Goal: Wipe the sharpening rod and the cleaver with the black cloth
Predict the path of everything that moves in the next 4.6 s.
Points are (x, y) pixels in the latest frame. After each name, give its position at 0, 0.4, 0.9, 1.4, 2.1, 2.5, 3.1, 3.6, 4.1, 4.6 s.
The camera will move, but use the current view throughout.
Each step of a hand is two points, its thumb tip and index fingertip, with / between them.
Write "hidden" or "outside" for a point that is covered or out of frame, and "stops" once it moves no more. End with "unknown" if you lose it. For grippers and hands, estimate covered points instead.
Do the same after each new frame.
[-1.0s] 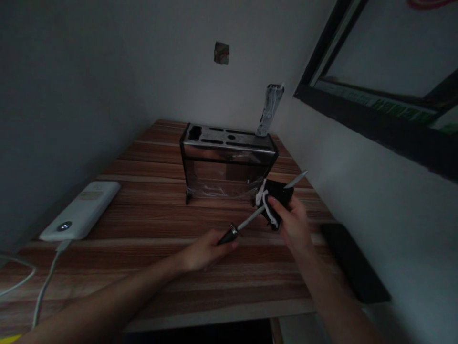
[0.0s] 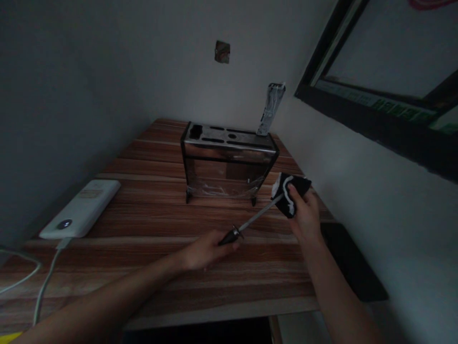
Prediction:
black-handled sharpening rod: (261, 212) (258, 206) (260, 202) (261, 204) (264, 213) (266, 214) (259, 205) (260, 202) (261, 204) (262, 208)
black cloth with white edge: (289, 192) (258, 208) (245, 217) (254, 211) (299, 190) (304, 188) (258, 208) (245, 216) (253, 211) (278, 197)
right hand: (288, 186)/(288, 183) (249, 209)/(251, 205) (235, 224)/(240, 214) (246, 214)/(247, 208) (300, 183)/(300, 179) (307, 181)/(306, 177) (249, 209)/(251, 204) (235, 223)/(241, 211) (245, 214)/(247, 206) (275, 192)/(276, 187)

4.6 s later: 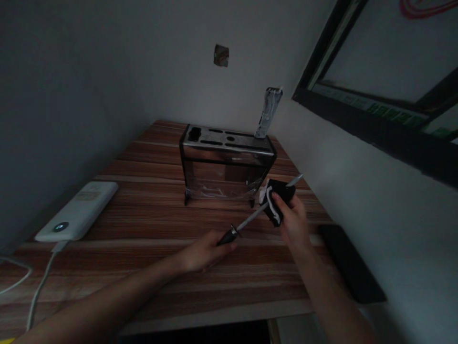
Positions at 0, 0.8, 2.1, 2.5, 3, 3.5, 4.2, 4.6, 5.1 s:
black cloth with white edge: (276, 199) (301, 190) (244, 218) (244, 217) (262, 205) (297, 191) (275, 198) (249, 214) (244, 219)
right hand: (273, 194)/(274, 189) (306, 183)/(304, 180) (234, 225)/(239, 214) (235, 225)/(239, 215) (255, 205)/(257, 198) (297, 184)/(298, 180) (273, 193)/(274, 189) (241, 218)/(244, 212) (233, 226)/(239, 214)

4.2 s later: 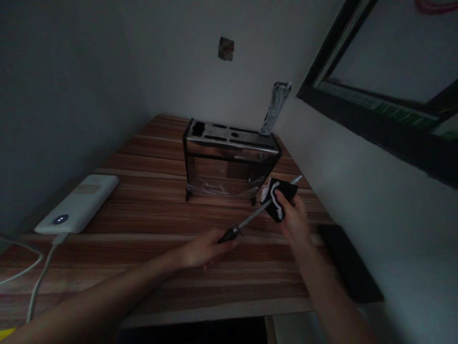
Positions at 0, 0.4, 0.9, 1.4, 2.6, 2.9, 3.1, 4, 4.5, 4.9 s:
black-handled sharpening rod: (260, 209) (259, 205) (261, 203) (265, 203) (267, 215) (267, 217) (268, 217) (266, 214) (263, 207) (252, 191)
black cloth with white edge: (278, 197) (251, 212) (246, 216) (251, 214) (300, 193) (308, 193) (308, 192) (280, 192) (272, 197) (266, 203)
left hand: (240, 242)/(226, 252) (238, 240)/(223, 254) (239, 240)/(227, 254) (238, 242)/(233, 249) (240, 246)/(228, 253) (241, 247)/(227, 254) (240, 248)/(231, 254) (237, 248)/(232, 254) (236, 246)/(232, 250) (230, 235)/(225, 239)
right hand: (276, 192)/(277, 188) (243, 215)/(246, 210) (235, 224)/(241, 212) (242, 219)/(245, 214) (306, 185)/(304, 182) (313, 184)/(313, 180) (318, 183)/(315, 179) (289, 186)/(285, 183) (277, 192)/(276, 188) (270, 200)/(270, 193)

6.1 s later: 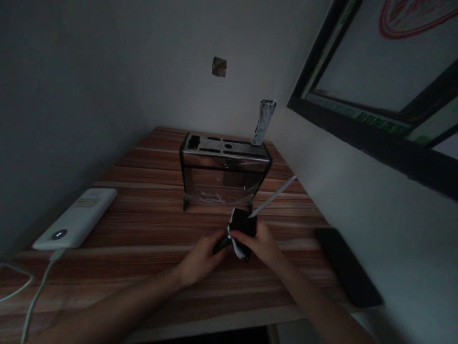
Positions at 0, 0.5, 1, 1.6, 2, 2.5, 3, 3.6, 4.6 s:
black cloth with white edge: (243, 231) (243, 233) (243, 234) (242, 233) (243, 232) (245, 230) (257, 220) (290, 201) (278, 205)
left hand: (230, 248)/(233, 244) (231, 249)/(234, 246) (233, 251)/(237, 247) (232, 250)/(236, 246) (233, 250)/(236, 247) (233, 248)/(233, 253) (233, 247)/(229, 253) stops
right hand: (231, 234)/(234, 229) (231, 231)/(232, 229) (232, 234)/(233, 231) (231, 233)/(234, 228) (232, 232)/(235, 229) (234, 229)/(235, 227) (248, 217)/(247, 214) (286, 191)/(286, 188) (274, 195)/(274, 192)

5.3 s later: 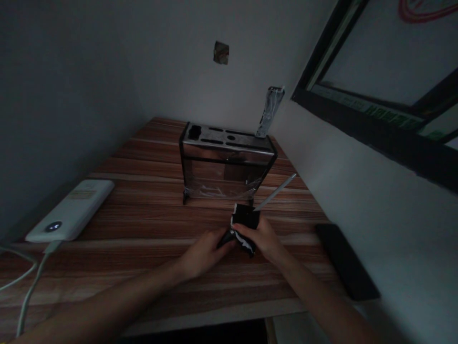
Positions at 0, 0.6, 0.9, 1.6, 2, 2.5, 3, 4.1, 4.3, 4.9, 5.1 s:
black-handled sharpening rod: (258, 208) (261, 208) (261, 210) (263, 215) (265, 217) (264, 218) (258, 209) (261, 206) (260, 208) (263, 214) (265, 215)
black cloth with white edge: (245, 226) (248, 224) (257, 218) (297, 197) (306, 195) (300, 196) (258, 216) (252, 221) (263, 213) (295, 198) (305, 195)
right hand: (233, 226)/(235, 221) (237, 223)/(240, 218) (246, 215)/(248, 209) (294, 186)/(297, 182) (306, 184)/(308, 180) (302, 186)/(303, 184) (248, 213)/(252, 206) (243, 219)/(244, 213) (254, 210)/(254, 203) (294, 187)/(295, 184) (306, 184)/(307, 181)

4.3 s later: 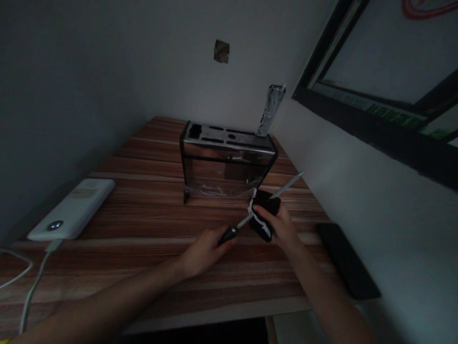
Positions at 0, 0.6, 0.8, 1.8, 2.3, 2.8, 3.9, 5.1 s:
black cloth with white edge: (264, 212) (296, 197) (306, 195) (272, 204) (245, 224) (246, 225) (289, 198) (273, 204)
right hand: (255, 209)/(255, 202) (295, 187)/(296, 183) (307, 183)/(308, 180) (268, 197)/(268, 192) (234, 226)/(237, 220) (235, 225)/(238, 221) (283, 189)/(287, 184) (266, 197)/(268, 193)

